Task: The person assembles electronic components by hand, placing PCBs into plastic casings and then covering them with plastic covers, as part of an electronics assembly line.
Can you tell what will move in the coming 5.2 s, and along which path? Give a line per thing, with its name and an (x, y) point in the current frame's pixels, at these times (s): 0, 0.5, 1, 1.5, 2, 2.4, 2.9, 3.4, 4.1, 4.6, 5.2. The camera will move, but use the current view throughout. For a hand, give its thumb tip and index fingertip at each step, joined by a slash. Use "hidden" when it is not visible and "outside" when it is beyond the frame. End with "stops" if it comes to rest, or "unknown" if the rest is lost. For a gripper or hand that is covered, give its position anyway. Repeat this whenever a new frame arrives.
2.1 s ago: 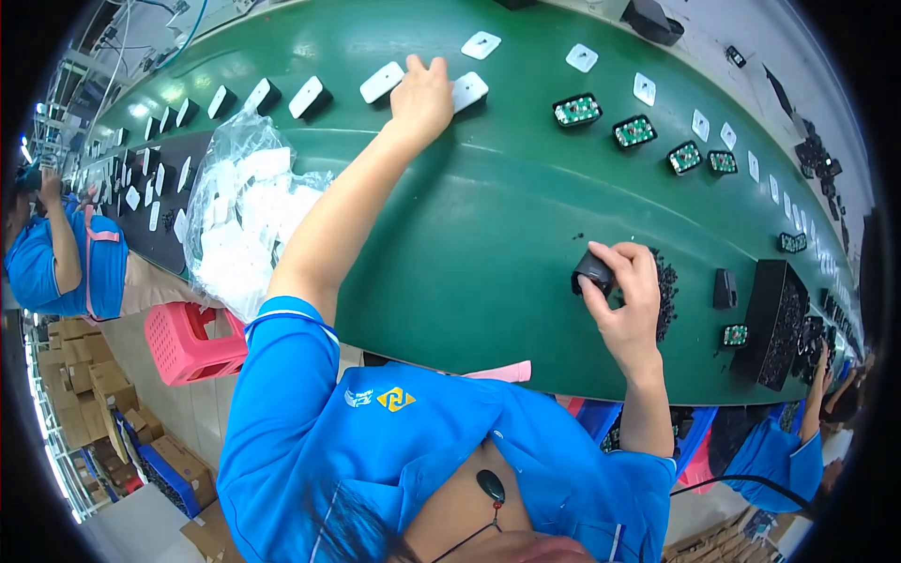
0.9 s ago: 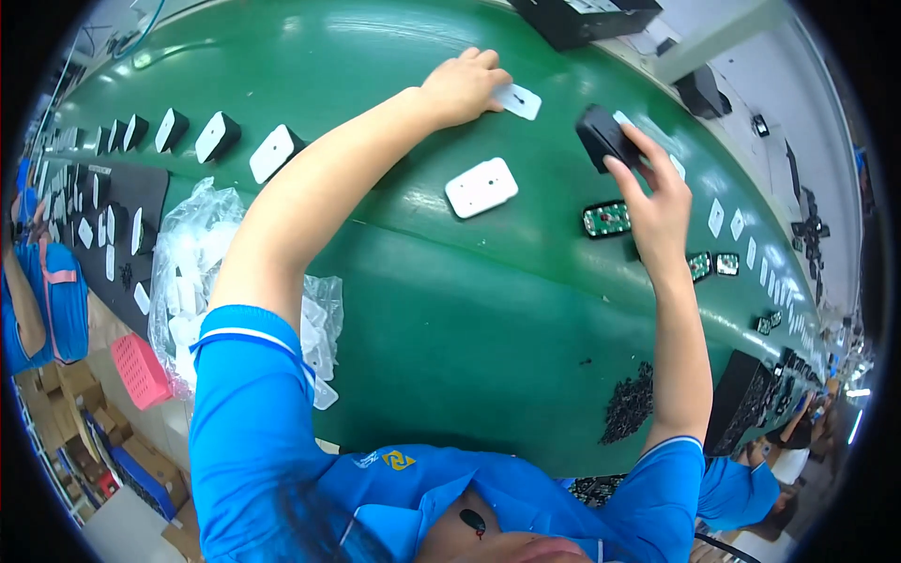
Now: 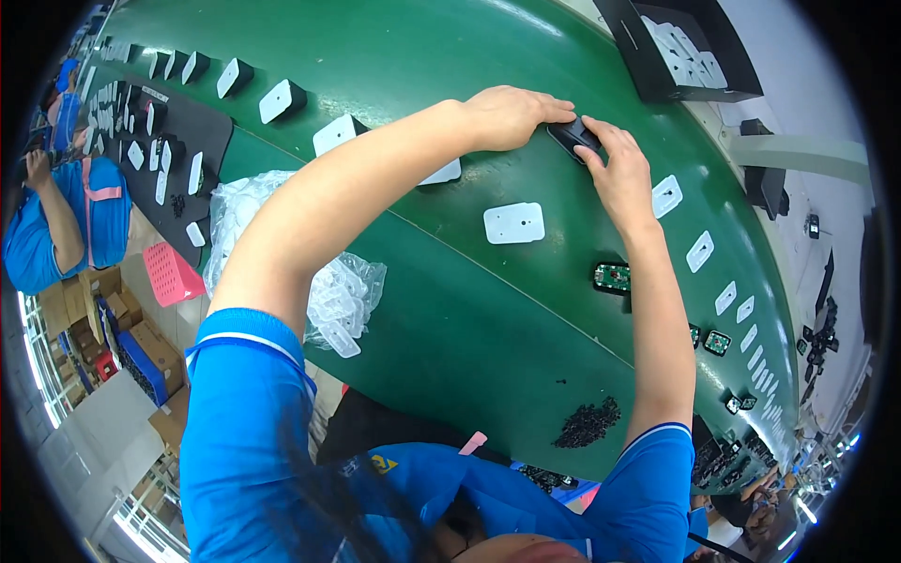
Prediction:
black plastic casing: (572, 134) (576, 135) (571, 97) (558, 110) (567, 106) stops
white plastic cover: (562, 127) (561, 120) (560, 113) (552, 94) (562, 91) stops
black casing with circuit board: (611, 277) (611, 277) (611, 277) (611, 277) (667, 250) (662, 245) (663, 242) (646, 222) (634, 217) (657, 216) (622, 218)
white plastic cover: (664, 196) (664, 196) (664, 196) (664, 196) (660, 187) (644, 206) (637, 229) (633, 217) hidden hidden (628, 207)
black casing with circuit board: (652, 310) (652, 310) (652, 310) (652, 310) (652, 310) (652, 310) (652, 310) (652, 310) (652, 310) (652, 310) (695, 290)
left hand: (521, 119)/(570, 116) (535, 143)/(564, 119) (553, 108)/(541, 101) (560, 81)/(543, 55) (648, 213)/(639, 167) (614, 201)/(626, 185) (603, 221)/(629, 207) (600, 202)/(625, 187) (577, 213)/(616, 201) (623, 216)/(623, 193) (603, 187)/(587, 160)
right hand: (581, 150)/(586, 121) (580, 145)/(583, 118) (660, 151)/(664, 141) (619, 265)/(648, 225) (655, 250)/(662, 241) (662, 233)/(669, 228) (652, 253)/(673, 230) (638, 235)/(647, 215) (627, 239)/(630, 213) (657, 211)/(667, 194) (677, 294)/(701, 275)

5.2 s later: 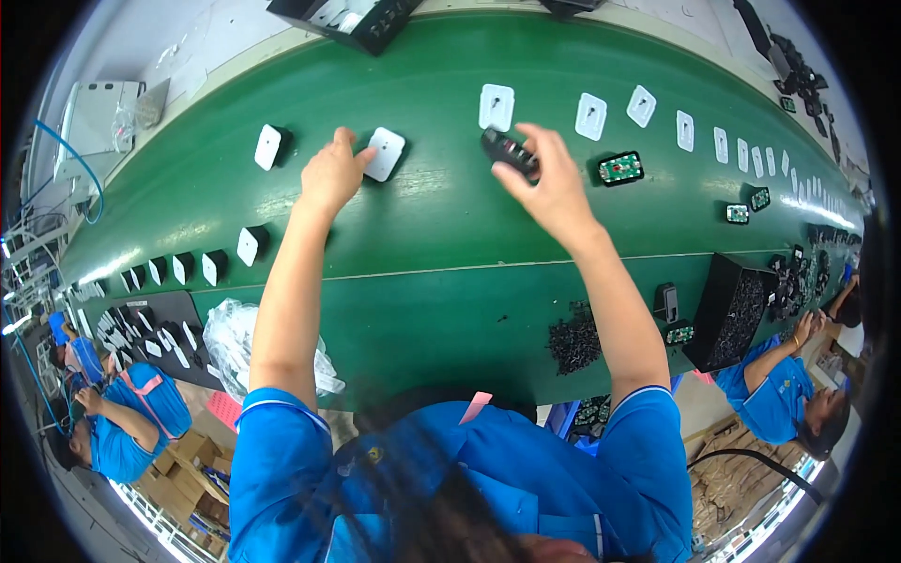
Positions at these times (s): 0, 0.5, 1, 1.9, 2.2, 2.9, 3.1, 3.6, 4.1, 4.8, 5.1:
black casing with circuit board: (510, 152) (533, 107) (519, 115) (481, 138) (495, 128) (458, 212) (454, 211) (441, 211) stops
white plastic cover: (496, 107) (496, 99) (488, 139) hidden hidden (443, 203) (424, 207) stops
black casing with circuit board: (543, 192) (543, 192) (543, 192) (543, 192) (543, 192) (549, 203) (611, 225) (647, 230) (623, 233) (527, 195) (533, 186)
white plastic cover: (591, 115) (591, 115) (591, 115) (591, 115) (591, 115) (591, 115) (591, 115) (567, 105) (546, 194) hidden hidden
left hand: (374, 153)/(353, 145) (504, 122)/(474, 96) (463, 157)/(480, 119) (456, 167)/(472, 129) (482, 144)/(475, 116) (432, 199)/(410, 186) (509, 158)/(488, 142) (551, 125)/(542, 103) (515, 197)/(530, 177) (485, 222)/(504, 185) (497, 224)/(522, 191)
right hand: (498, 171)/(521, 130) (537, 93)/(557, 102) (534, 137)/(534, 100) (491, 149)/(483, 122) (492, 114)/(491, 102) (544, 221)/(544, 188) (596, 220)/(611, 217) (638, 231)/(656, 211) (615, 252)/(633, 223) (539, 214)/(537, 184) (541, 214)/(535, 187)

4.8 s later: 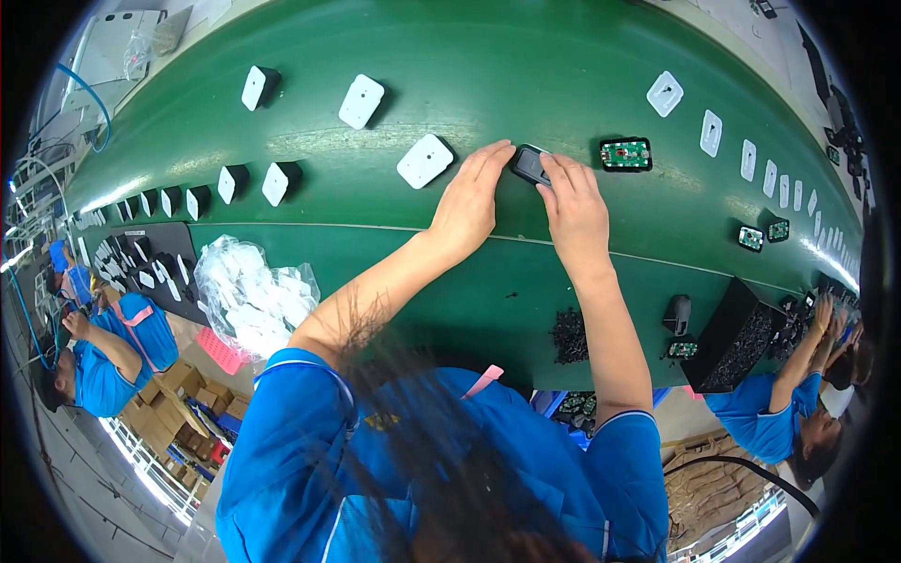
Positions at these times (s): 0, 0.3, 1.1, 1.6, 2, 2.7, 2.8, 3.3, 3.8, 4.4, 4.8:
black casing with circuit board: (531, 165) (540, 157) (539, 169) (530, 171) (529, 171) (540, 171) (537, 164) (535, 189) (522, 187) (507, 184) (507, 184)
white plastic cover: hidden hidden (529, 180) hidden hidden hidden hidden (516, 177) (508, 181) stops
black casing with circuit board: (625, 155) (625, 155) (625, 155) (625, 155) (625, 155) (625, 155) (625, 155) (632, 165) (666, 210) (681, 192) (646, 172)
white plastic cover: (664, 93) (664, 93) (664, 93) (664, 93) (664, 93) (664, 93) (664, 93) (664, 93) (664, 93) (651, 173) hidden
left hand: (484, 186)/(510, 151) (497, 191)/(530, 160) (504, 167)/(529, 149) (482, 173)/(522, 151) (483, 183)/(522, 157) (523, 176)/(527, 146) (523, 173)/(520, 145) (512, 167)/(495, 157) (625, 111)/(603, 80) (620, 170)/(636, 141) (603, 164)/(632, 143)
right hand: (544, 188)/(547, 156) (547, 189)/(545, 159) (538, 180)/(541, 148) (542, 185)/(542, 157) (544, 187)/(537, 160) (545, 164)/(538, 143) (545, 152)/(540, 134) (618, 164)/(633, 143) (659, 218)/(681, 200) (671, 202)/(688, 176) (642, 180)/(645, 152)

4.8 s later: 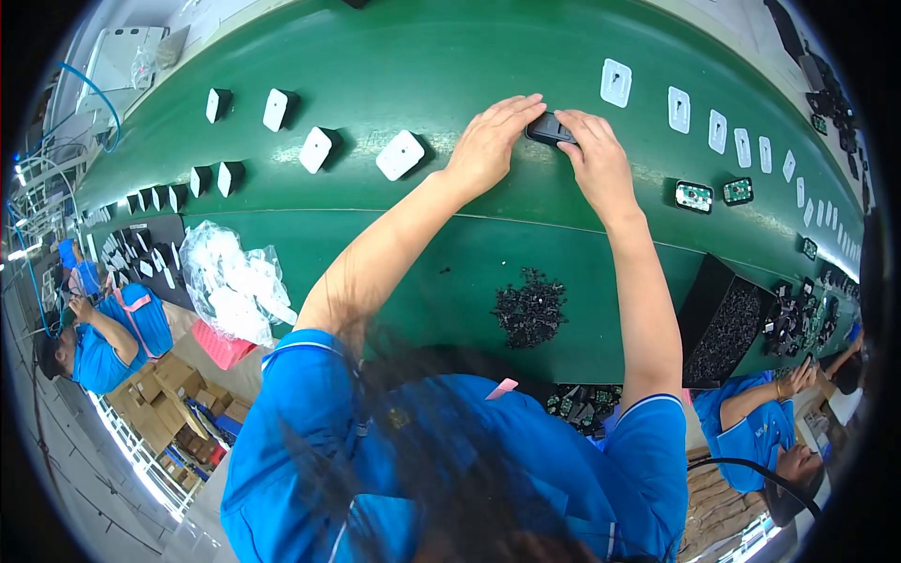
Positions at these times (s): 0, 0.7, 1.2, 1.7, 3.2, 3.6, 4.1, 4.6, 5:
black casing with circuit board: (550, 129) (543, 132) (489, 109) (493, 106) (450, 105) stops
white plastic cover: hidden hidden (483, 97) (488, 100) (434, 96) stops
bunch of black casings: hidden hidden hidden hidden (568, 379) (581, 369) (590, 408) (641, 349) (639, 308)
left hand: (516, 132)/(541, 107) (522, 150)/(541, 116) (470, 93)/(463, 93) (490, 87)/(477, 52) (582, 379)/(567, 352) (595, 362)/(578, 360) (599, 416)/(584, 392) (627, 348)/(618, 318) (620, 319)/(595, 287)
right hand: (563, 145)/(559, 114) (557, 142)/(546, 117) (565, 177)/(572, 158) (574, 391)/(582, 384) (586, 380)/(599, 386) (589, 364)/(604, 368) (590, 407)/(602, 413) (631, 345)/(669, 345) (639, 303)/(676, 294)

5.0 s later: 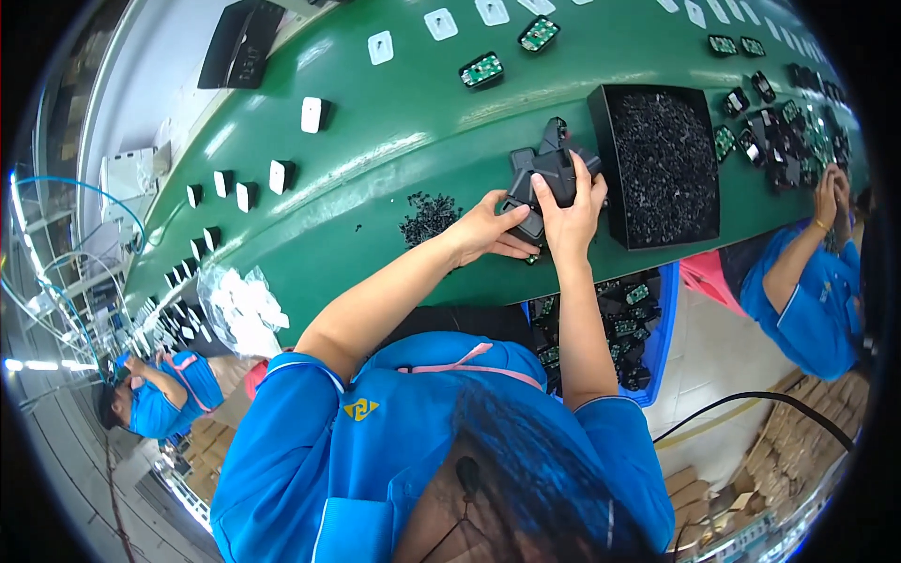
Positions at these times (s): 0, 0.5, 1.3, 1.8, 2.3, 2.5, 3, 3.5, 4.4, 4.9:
bunch of black casings: (545, 186) (543, 206) stops
black plastic casing: (524, 222) (490, 207) (332, 114) (339, 104) (345, 95) (332, 75) (324, 101) (341, 91) (326, 114) (318, 128)
white plastic cover: (380, 48) (380, 48) (380, 48) (374, 49) (381, 75) (376, 95) hidden hidden (309, 134) (309, 134)
black casing with circuit board: (481, 70) (481, 70) (481, 70) (481, 70) (481, 70) (481, 70) (481, 70) (481, 70) (484, 90) (468, 96)
left hand: (526, 204)/(509, 196) (492, 198)/(491, 200) (409, 117)/(417, 107) (396, 49)/(371, 54) (402, 88)/(402, 71) (404, 113)/(399, 84) (376, 120)/(378, 88) (395, 110)/(385, 82) (398, 90)/(379, 87) (444, 53)/(423, 38)
right hand: (536, 179)/(575, 152) (582, 182)/(605, 156) (409, 123)/(379, 93) (408, 120)/(378, 116) (430, 114)/(419, 84) (423, 83)/(418, 58) (410, 103)/(391, 86) (407, 95)/(395, 79) (474, 93)/(476, 85) (476, 107)/(472, 80)

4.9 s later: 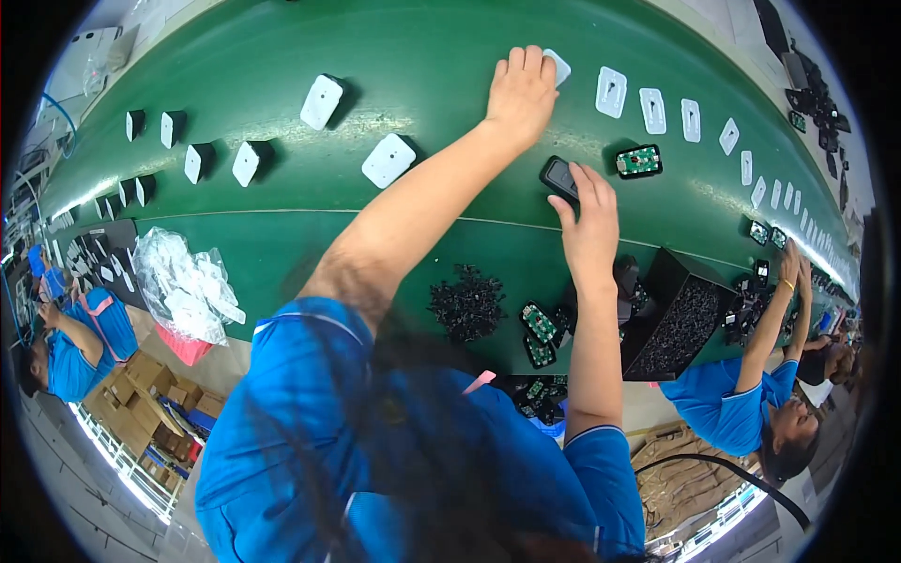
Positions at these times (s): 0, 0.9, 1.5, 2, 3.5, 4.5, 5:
black casing with circuit board: (562, 177) (525, 139) (537, 129) (502, 99) (492, 99) stops
white plastic cover: (556, 68) hidden hidden (487, 85) (478, 85) stops
black casing with circuit board: (638, 162) (638, 162) (638, 162) (623, 164) (589, 160) (577, 155) (578, 159)
left hand: (553, 96)/(545, 66) (488, 144)/(523, 118) (512, 141)/(517, 106) (477, 88)/(452, 85) (538, 155)/(579, 135) (520, 160)/(566, 144) (509, 148)/(565, 137)
right hand: (562, 195)/(577, 166) (546, 153)/(536, 123) (539, 135)/(534, 107) (606, 169)/(621, 143) (585, 174)/(589, 149) (576, 175)/(572, 149) (568, 166)/(569, 143)

